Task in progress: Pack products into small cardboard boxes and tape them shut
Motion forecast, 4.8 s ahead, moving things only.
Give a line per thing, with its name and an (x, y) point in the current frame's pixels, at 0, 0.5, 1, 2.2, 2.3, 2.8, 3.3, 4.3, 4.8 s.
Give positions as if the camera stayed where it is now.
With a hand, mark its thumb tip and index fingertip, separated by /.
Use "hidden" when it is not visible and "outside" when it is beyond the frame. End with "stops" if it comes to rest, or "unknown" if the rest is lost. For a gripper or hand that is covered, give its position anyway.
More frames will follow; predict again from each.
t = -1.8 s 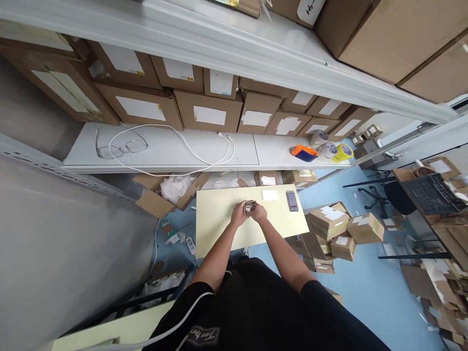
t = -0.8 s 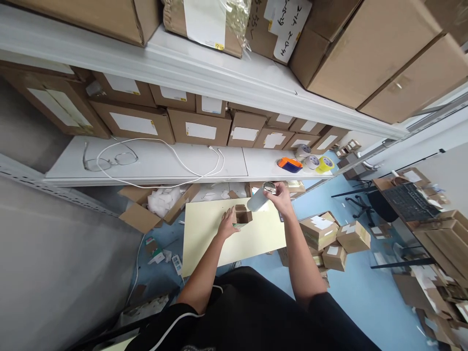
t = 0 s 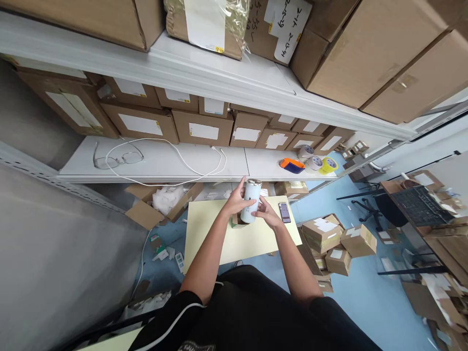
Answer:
light blue tumbler: (251, 201) (251, 198) (247, 202) (247, 209) (246, 211) (242, 217) hidden hidden hidden
small green and white product box: (238, 219) (238, 219) (238, 219) (238, 219) (246, 221) (245, 219) (241, 215) (242, 217) (211, 210)
left hand: (256, 200)/(245, 175) (256, 195)/(237, 174) (254, 199)/(236, 179) (251, 200)/(250, 191) (251, 205)/(251, 195) (240, 218)/(242, 209) unknown
right hand: (253, 212)/(251, 193) (247, 215)/(258, 191) (247, 218)/(259, 193) (255, 218)/(259, 209) (251, 217)/(253, 213) (248, 217)/(249, 221) (243, 222)/(245, 218) (245, 219)/(247, 218) (214, 211)/(216, 211)

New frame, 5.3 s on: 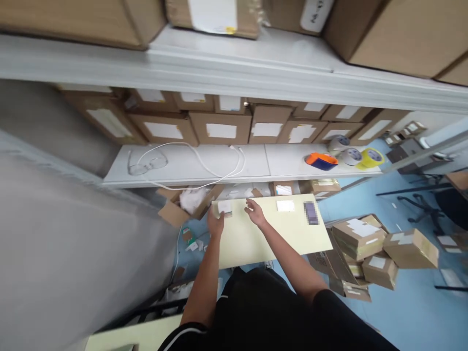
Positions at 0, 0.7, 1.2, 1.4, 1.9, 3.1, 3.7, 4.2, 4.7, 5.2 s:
small green and white product box: (224, 209) (234, 210) stops
orange and blue tape dispenser: (321, 161) (326, 159) (315, 157) (318, 161) (307, 215) (316, 239) stops
left hand: (224, 210)/(214, 202) (292, 210)/(291, 197) (280, 230)/(273, 218) (286, 227)/(280, 214) (280, 225)/(273, 212) (276, 284)/(267, 269) outside outside unknown
right hand: (245, 209)/(245, 201) (332, 169)/(331, 158) (318, 163)/(316, 159) (324, 169)/(322, 166) (312, 221)/(310, 220) (302, 244)/(297, 230) outside outside unknown

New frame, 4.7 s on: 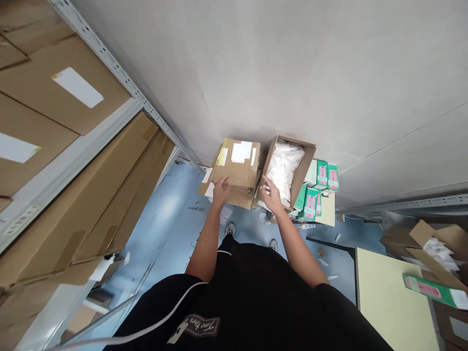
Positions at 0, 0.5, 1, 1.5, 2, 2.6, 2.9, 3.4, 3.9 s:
brown cardboard shipping box with white labels: (237, 163) (238, 164) (239, 162) (237, 163) (234, 167) (242, 143) (281, 164) (373, 269) (423, 315)
left hand: (231, 184)/(228, 176) (219, 180)/(220, 176) (222, 177)/(223, 174) (218, 180)/(218, 181) (210, 181)/(212, 173) (207, 170)/(210, 159) (238, 186)/(243, 174) (322, 253)/(332, 245) (381, 279)/(384, 271)
right hand: (261, 186)/(261, 175) (240, 191)/(240, 179) (239, 191)/(241, 178) (240, 189)/(245, 177) (246, 185)/(253, 179) (249, 174)/(255, 165) (289, 203)/(293, 192) (376, 325)/(379, 313) outside

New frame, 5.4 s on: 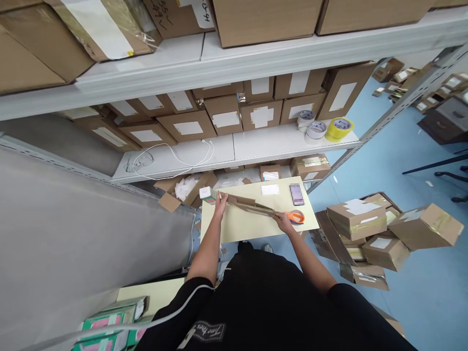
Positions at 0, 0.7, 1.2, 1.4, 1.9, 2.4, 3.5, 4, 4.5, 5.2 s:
orange and blue tape dispenser: (295, 217) (295, 217) (295, 217) (295, 217) (295, 217) (291, 215) (252, 204) stops
left hand: (227, 194)/(222, 191) (233, 205)/(226, 198) (232, 209)/(233, 205) (234, 210)/(234, 209) (238, 207)/(235, 205) (238, 207)/(227, 199) (240, 206)/(231, 199) (242, 203)/(240, 191) (237, 191)/(237, 189) (230, 192)/(228, 185)
right hand: (272, 216)/(269, 217) (261, 212)/(262, 199) (261, 209)/(262, 201) (262, 208)/(265, 201) (269, 207)/(271, 201) (291, 224)/(290, 217) (255, 211)/(256, 204) stops

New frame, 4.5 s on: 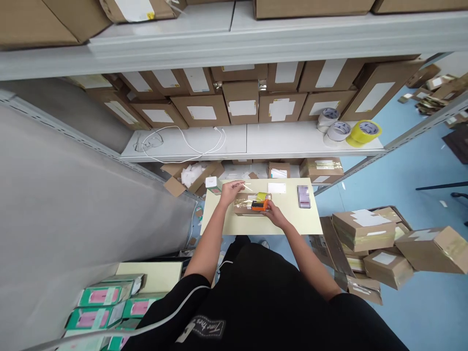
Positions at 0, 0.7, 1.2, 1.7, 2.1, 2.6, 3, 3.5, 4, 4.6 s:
orange and blue tape dispenser: (260, 204) (259, 203) (259, 203) (259, 201) (261, 202) (258, 202) (259, 200) (258, 199) (277, 201) (260, 204)
brown cardboard shipping box with white labels: (249, 204) (249, 204) (249, 204) (249, 204) (249, 204) (249, 204) (249, 204) (250, 202) (260, 204) (248, 209)
left hand: (245, 185)/(245, 183) (238, 185)/(237, 177) (238, 187)/(238, 184) (236, 188)/(235, 181) (227, 191)/(225, 189) (231, 200)/(228, 200) (237, 203)/(232, 199) (246, 205)/(242, 191) (250, 207)/(249, 193) (239, 218)/(241, 195)
right hand: (261, 212)/(262, 204) (260, 211)/(260, 204) (261, 211)/(260, 203) (260, 208)/(259, 200) (261, 203)/(264, 200) (257, 202)/(265, 201) (258, 201)/(266, 200) (258, 199)/(268, 200) (275, 202)/(284, 203) (259, 205)/(267, 204)

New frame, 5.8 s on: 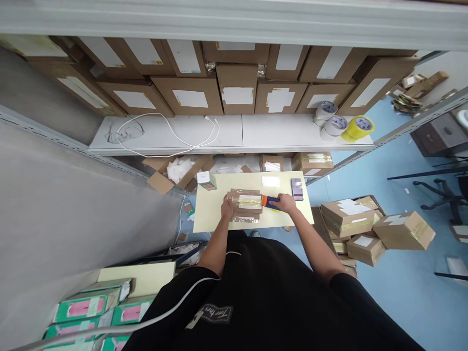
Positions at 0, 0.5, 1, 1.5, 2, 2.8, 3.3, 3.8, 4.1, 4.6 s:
left hand: (230, 196)/(228, 195) (230, 197)/(228, 195) (229, 197)/(228, 195) (235, 199)/(229, 193) (280, 207)/(277, 203) (276, 207)/(275, 210) (278, 210)/(274, 213) stops
right hand: (270, 202)/(278, 202) (273, 205)/(278, 207) (275, 207)/(282, 206) (274, 207)/(282, 207) (275, 210)/(281, 204) (281, 212)/(279, 203) (283, 214)/(278, 203) (281, 216)/(277, 202) stops

